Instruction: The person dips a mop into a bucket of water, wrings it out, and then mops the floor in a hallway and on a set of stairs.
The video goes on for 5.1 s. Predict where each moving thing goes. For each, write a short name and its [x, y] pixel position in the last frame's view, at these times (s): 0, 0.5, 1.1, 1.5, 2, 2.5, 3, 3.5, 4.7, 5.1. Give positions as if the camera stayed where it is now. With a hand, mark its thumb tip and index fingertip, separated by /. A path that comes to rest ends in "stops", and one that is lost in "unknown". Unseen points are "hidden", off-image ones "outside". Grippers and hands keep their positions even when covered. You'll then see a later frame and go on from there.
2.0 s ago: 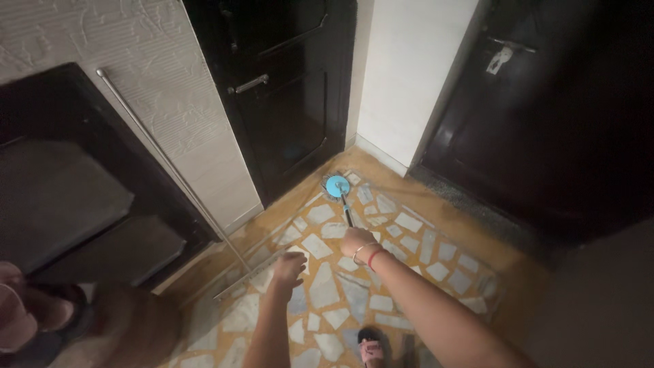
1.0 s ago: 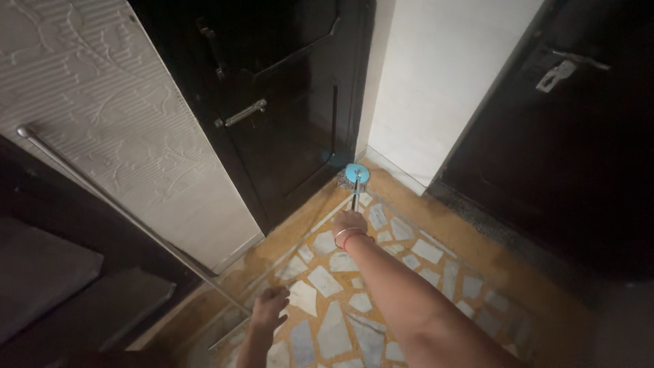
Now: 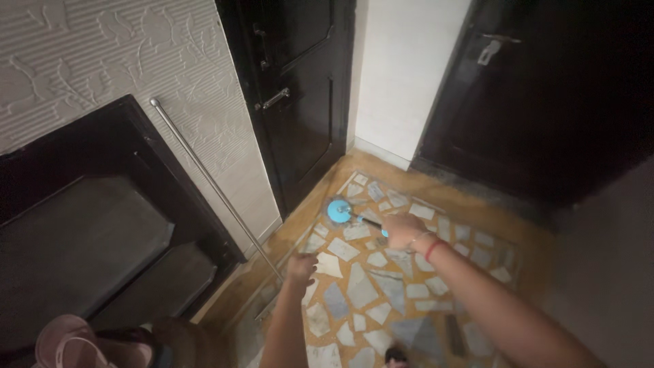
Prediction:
blue spin mop: [358, 218] [346, 212] [344, 203] [352, 223] [345, 297] [377, 289] [371, 248] [344, 218] [305, 261] [321, 235]
left hand: [316, 257]/[317, 255] [320, 269]/[321, 266] [296, 289]/[295, 286] [307, 287]/[311, 283] [303, 320]/[306, 316] [307, 316]/[309, 311] [334, 285]/[334, 283] [310, 274]/[310, 271] [284, 310]/[284, 304] [343, 241]/[353, 248]
right hand: [392, 236]/[391, 234] [369, 245]/[368, 244] [366, 234]/[365, 234] [371, 257]/[372, 258] [378, 328]/[377, 326] [457, 351]/[441, 321] [444, 295]/[428, 279] [369, 268]/[372, 253] [321, 309]/[323, 305] [343, 251]/[345, 248]

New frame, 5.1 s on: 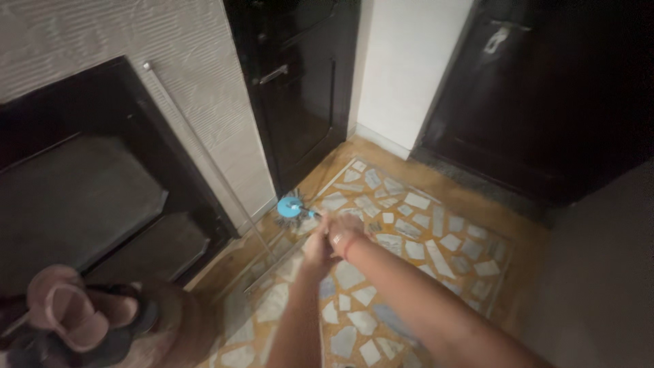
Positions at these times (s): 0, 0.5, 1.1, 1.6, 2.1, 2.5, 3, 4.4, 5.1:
blue spin mop: [310, 214] [373, 206] [461, 255] [498, 280] [484, 265] [493, 292] outside [539, 356] outside
left hand: [328, 220]/[339, 228] [435, 230]/[423, 228] [479, 283]/[475, 291] [456, 280]/[453, 283] [388, 269]/[390, 267] [351, 295]/[353, 293] [381, 351]/[383, 346] [401, 359]/[401, 355] outside
right hand: [332, 232]/[334, 229] [406, 246]/[408, 239] [472, 296]/[476, 300] [519, 331]/[516, 329] [474, 301]/[473, 303] [491, 332]/[492, 331] outside outside outside

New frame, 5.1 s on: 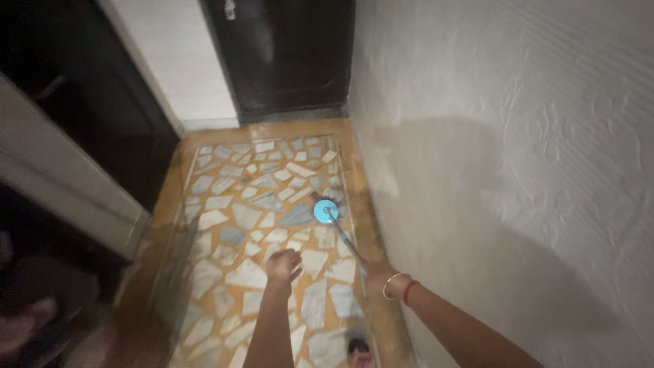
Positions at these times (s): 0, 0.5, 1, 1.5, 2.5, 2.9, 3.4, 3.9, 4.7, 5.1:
blue spin mop: [342, 236] [281, 323] [262, 237] [251, 209] outside [199, 354] [187, 298] [114, 284] [27, 242] [2, 232]
left hand: [291, 253]/[293, 250] [234, 330]/[237, 323] [202, 310]/[204, 306] [192, 306]/[196, 302] outside outside [169, 327]/[170, 323] [135, 227]/[98, 210] outside outside
right hand: [368, 281]/[366, 272] outside/[325, 362] [296, 267]/[301, 266] [290, 234]/[286, 229] outside [297, 353]/[270, 338] [268, 265]/[246, 268] [69, 215]/[63, 199] outside outside/[11, 128]

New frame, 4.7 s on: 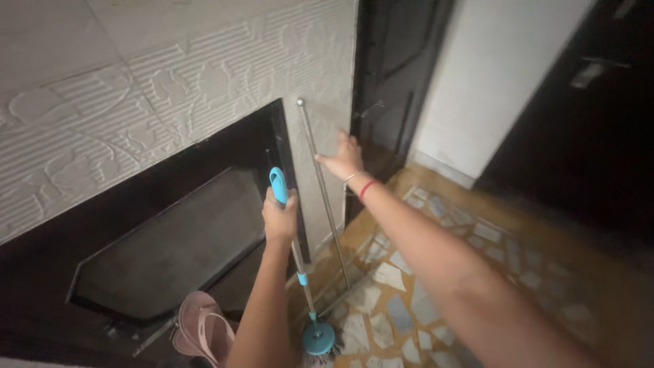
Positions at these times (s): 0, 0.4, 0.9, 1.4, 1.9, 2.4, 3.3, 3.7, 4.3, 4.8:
blue spin mop: [301, 276] [292, 255] [288, 256] [292, 237] [303, 225] [306, 237] [343, 355] outside [324, 339] [338, 323]
steel-handled floor squeegee: [327, 204] [327, 204] [329, 198] [358, 180] [361, 174] stops
left hand: [295, 192]/[288, 191] [279, 172]/[272, 178] [270, 179]/[263, 182] [276, 169]/[270, 174] [290, 165]/[285, 169] [295, 167]/[288, 169] [402, 294]/[386, 284] [412, 329]/[395, 314] outside/[337, 352] outside
right hand: [317, 156]/[340, 126] [306, 151]/[323, 132] [314, 153]/[322, 139] [342, 134]/[350, 124] [343, 125]/[350, 120] [311, 139]/[317, 125] [395, 303]/[404, 301] [399, 332]/[407, 335] outside [357, 367]/[358, 360]

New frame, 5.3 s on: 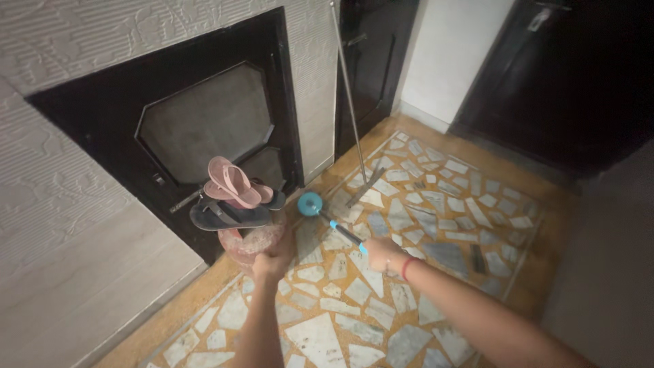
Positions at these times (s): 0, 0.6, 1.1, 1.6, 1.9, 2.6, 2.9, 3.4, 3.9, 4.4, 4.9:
blue spin mop: [332, 224] [322, 244] [311, 227] [323, 263] [338, 299] [305, 232] [311, 207] [318, 203] [321, 260] outside [319, 299]
left hand: [287, 252]/[280, 258] [283, 263]/[283, 262] [267, 271]/[266, 269] [278, 279]/[278, 279] [267, 294]/[268, 293] [248, 289]/[249, 288] [233, 285]/[235, 283] [257, 282]/[259, 279] [267, 293]/[269, 290] [256, 327]/[261, 324] [295, 305]/[298, 303]
right hand: [374, 257]/[369, 252] [365, 282]/[362, 273] [340, 250]/[339, 249] [366, 291]/[367, 289] [403, 354]/[393, 337] [311, 260]/[308, 263] [313, 234]/[311, 233] [325, 236]/[326, 236] [353, 307]/[355, 306] outside [327, 356]/[330, 357]

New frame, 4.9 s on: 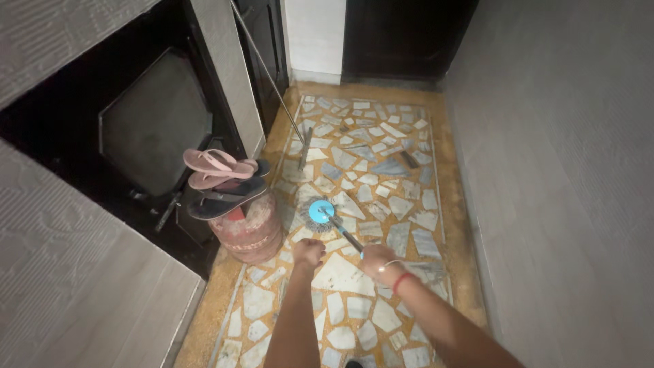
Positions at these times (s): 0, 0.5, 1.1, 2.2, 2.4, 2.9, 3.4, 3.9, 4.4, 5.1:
blue spin mop: [340, 229] [334, 203] [355, 232] [377, 277] [378, 233] [395, 206] [401, 264] [406, 326] [403, 288] [426, 226]
left hand: [321, 248]/[322, 247] [311, 246]/[311, 245] [315, 268]/[316, 265] [322, 307]/[325, 304] [323, 279]/[324, 276] [334, 248]/[332, 248] [355, 274]/[352, 267] [378, 322]/[375, 313] [369, 307]/[367, 304] [363, 292]/[361, 289]
right hand: [369, 262]/[370, 264] [342, 235]/[343, 236] [376, 255]/[380, 255] [391, 302]/[391, 299] [387, 259]/[387, 260] [408, 229]/[408, 231] [421, 300]/[422, 296] outside [417, 322]/[418, 321] [436, 253]/[435, 255]

